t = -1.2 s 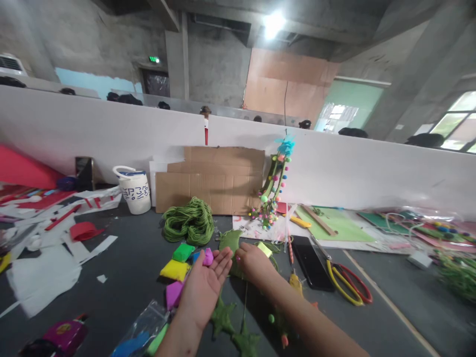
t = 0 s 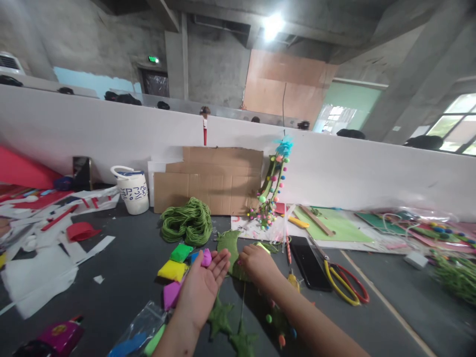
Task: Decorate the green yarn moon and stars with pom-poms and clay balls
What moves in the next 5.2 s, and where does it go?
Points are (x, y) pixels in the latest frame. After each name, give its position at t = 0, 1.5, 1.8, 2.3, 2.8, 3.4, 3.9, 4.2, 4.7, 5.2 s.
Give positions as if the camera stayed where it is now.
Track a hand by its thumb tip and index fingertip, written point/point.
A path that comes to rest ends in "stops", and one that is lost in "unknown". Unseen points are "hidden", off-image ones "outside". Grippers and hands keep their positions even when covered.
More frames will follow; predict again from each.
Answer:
purple clay lump: (206, 258) (235, 272) (218, 258) (209, 259) (212, 258) (218, 262) (212, 260) (215, 261) (220, 263) (216, 263)
small purple clay ball: hidden hidden (244, 258) hidden hidden hidden (210, 291) (211, 293) (212, 296) (213, 299)
left hand: (206, 253)/(214, 255) (239, 267)/(238, 278) (218, 252)/(226, 262) (209, 255)/(221, 248) (204, 254)/(224, 249) (211, 256)/(230, 253) (205, 255)/(224, 251) (207, 256)/(227, 252) (211, 255)/(232, 258) (210, 255)/(232, 257)
right hand: (239, 264)/(240, 260) (240, 270)/(240, 273) (245, 259)/(241, 260) (211, 292)/(204, 289) (211, 354)/(207, 293) outside/(210, 290) (213, 334)/(208, 291) (210, 344)/(209, 293) (210, 351)/(208, 296) (213, 352)/(210, 300)

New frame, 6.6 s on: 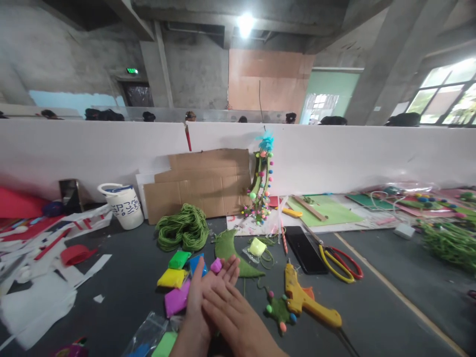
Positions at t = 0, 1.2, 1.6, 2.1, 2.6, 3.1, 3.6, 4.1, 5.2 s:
small purple clay ball: hidden hidden hidden hidden hidden (218, 299) (241, 272) (254, 263) hidden
left hand: (205, 260)/(226, 257) (204, 261)/(224, 257) (205, 261)/(227, 259) (205, 260)/(225, 256) (204, 260)/(223, 256) (214, 261)/(232, 253) (206, 259)/(222, 257) (205, 258)/(220, 259) (201, 255)/(216, 256)
right hand: outside/(205, 304) outside/(205, 302) (208, 337)/(202, 304) (205, 345)/(204, 298) (209, 334)/(204, 302) (217, 308)/(215, 303) (239, 274)/(235, 271) (257, 258)/(248, 271) (243, 263)/(244, 266)

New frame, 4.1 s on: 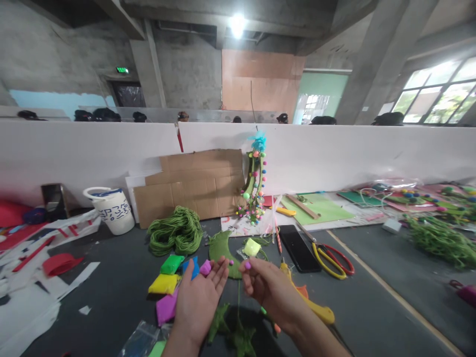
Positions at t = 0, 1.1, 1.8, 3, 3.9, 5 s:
purple clay lump: (205, 268) (201, 266) (196, 264) (220, 276) (225, 274) (223, 278)
left hand: (198, 261)/(213, 261) (193, 259)/(209, 259) (189, 259)/(203, 256) (223, 269)/(226, 278) (228, 270)/(222, 265) (231, 270)/(224, 269)
right hand: (250, 260)/(241, 273) (237, 264)/(238, 267) (238, 266)/(239, 269) (225, 276)/(224, 274) (229, 276)/(225, 271) (228, 272)/(226, 275)

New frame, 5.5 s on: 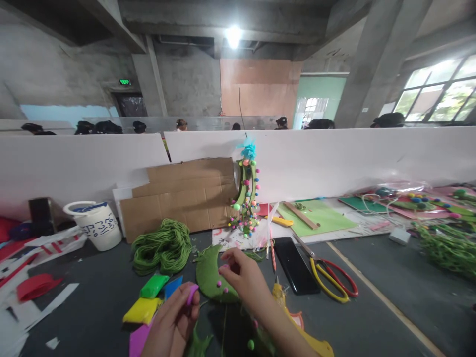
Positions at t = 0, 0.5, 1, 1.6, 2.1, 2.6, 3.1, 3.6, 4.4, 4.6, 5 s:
purple clay lump: (192, 294) (188, 291) (177, 290) (191, 292) (187, 292) (186, 291) (190, 292) (190, 292) (189, 292) (181, 291) (188, 292)
left hand: (194, 290)/(194, 288) (187, 290)/(195, 280) (163, 308)/(166, 309) (179, 287)/(194, 282) (175, 287)/(193, 285) stops
right hand: (224, 269)/(220, 267) (183, 325)/(177, 332) outside/(170, 328) outside/(169, 333) outside/(164, 352) outside/(172, 333) outside/(168, 342) outside/(169, 345) outside/(167, 341) outside/(163, 351) outside/(161, 349)

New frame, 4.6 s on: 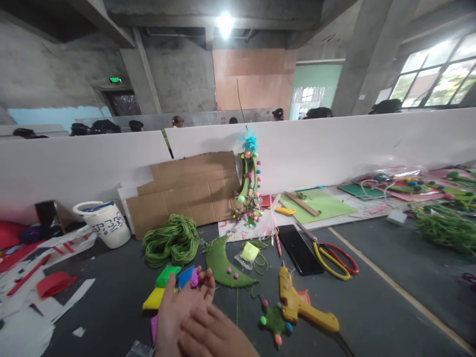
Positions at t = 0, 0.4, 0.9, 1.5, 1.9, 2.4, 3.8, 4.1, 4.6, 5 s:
purple clay lump: (195, 278) (202, 278) (192, 279) (206, 280) (198, 277) (187, 276) (185, 276) (185, 277) (186, 278) (198, 276)
small purple clay ball: hidden hidden (191, 325) (205, 316) (220, 290) (237, 263) hidden (224, 263) stops
left hand: (183, 275)/(198, 269) (187, 275)/(203, 272) (182, 274)/(199, 270) (194, 274)/(211, 269) (185, 276)/(202, 272) (174, 274)/(191, 269) (175, 274)/(188, 268) (175, 274)/(189, 269) (177, 275)/(188, 270) (198, 274)/(201, 267)
right hand: (192, 349)/(185, 330) (189, 350)/(183, 328) (189, 349)/(183, 332) (199, 334)/(202, 314) (226, 299)/(230, 304) (236, 264)/(235, 260) (224, 260)/(227, 261) (220, 267)/(220, 259) (221, 267)/(221, 260) (221, 259)/(214, 259)

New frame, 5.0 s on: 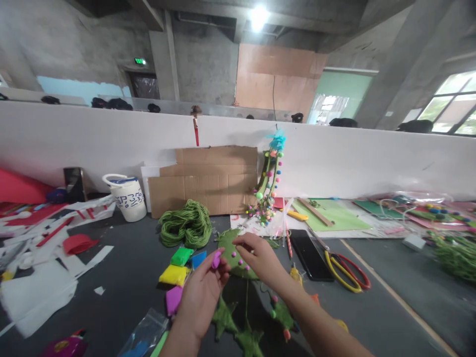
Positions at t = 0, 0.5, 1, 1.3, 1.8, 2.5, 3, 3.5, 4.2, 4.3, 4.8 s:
purple clay lump: (217, 259) (232, 269) (231, 274) (234, 272) (222, 260) (208, 255) (207, 254) (211, 256) stops
left hand: (218, 258)/(221, 251) (232, 262)/(233, 267) (233, 263)/(230, 264) (237, 264)/(232, 265) (217, 257)/(225, 249) (191, 253)/(210, 243) (192, 254)/(212, 246) (193, 255)/(211, 246) (195, 256)/(216, 247) (194, 255)/(215, 247) (197, 255)/(218, 250)
right hand: (239, 248)/(232, 247) (234, 266)/(234, 269) (235, 269)/(235, 271) (239, 266)/(238, 270) (217, 286)/(212, 288) (200, 351)/(197, 297) (203, 354)/(201, 296) (206, 346)/(202, 291) outside/(201, 295) outside/(199, 301) outside/(200, 295)

